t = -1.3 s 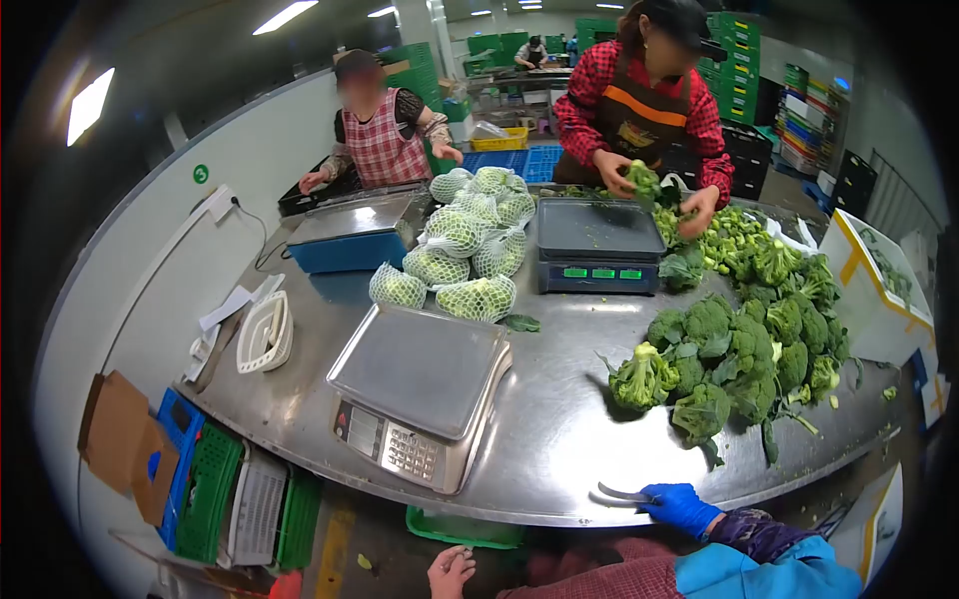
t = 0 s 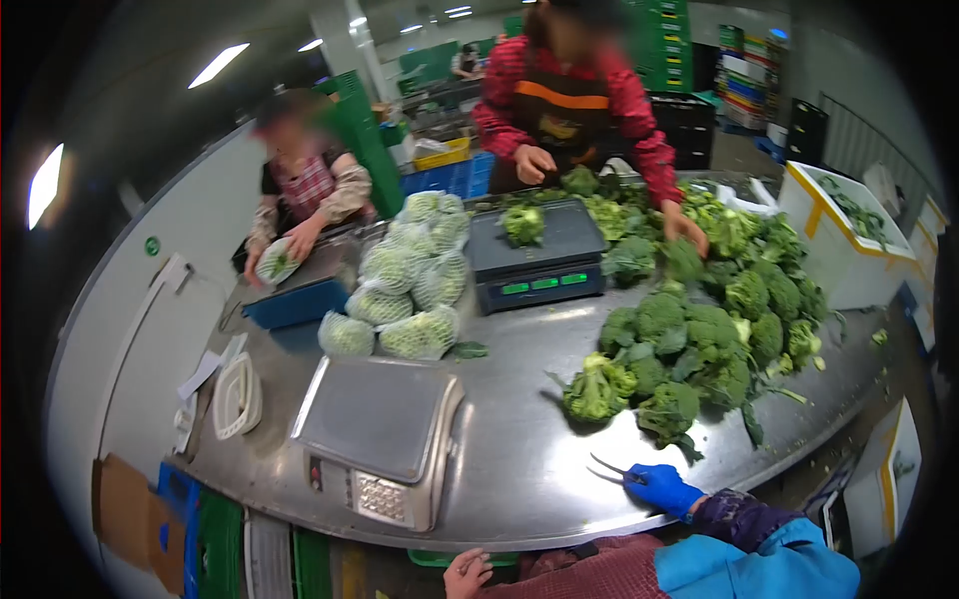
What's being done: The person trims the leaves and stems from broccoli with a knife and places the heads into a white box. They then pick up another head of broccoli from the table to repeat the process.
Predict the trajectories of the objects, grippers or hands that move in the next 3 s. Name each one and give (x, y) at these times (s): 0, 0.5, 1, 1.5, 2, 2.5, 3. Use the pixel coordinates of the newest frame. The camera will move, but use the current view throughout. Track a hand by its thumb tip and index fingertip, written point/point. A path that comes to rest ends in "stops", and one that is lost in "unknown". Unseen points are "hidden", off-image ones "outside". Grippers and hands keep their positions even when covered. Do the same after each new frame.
small curved knife: (617, 470) (624, 467) (616, 470) (612, 475) (579, 538) stops
left hand: (479, 560)/(478, 550) (485, 562)/(484, 552) (490, 560)/(490, 551) (488, 560)/(499, 556) (470, 561)/(470, 554) (479, 566)/(474, 555) (470, 565)/(467, 562)
right hand: (626, 486)/(629, 482) (627, 486)/(627, 480) (625, 485)/(629, 481) (626, 485)/(631, 477) (552, 517)/(542, 497) (501, 577)/(489, 575) (515, 576)/(483, 568)

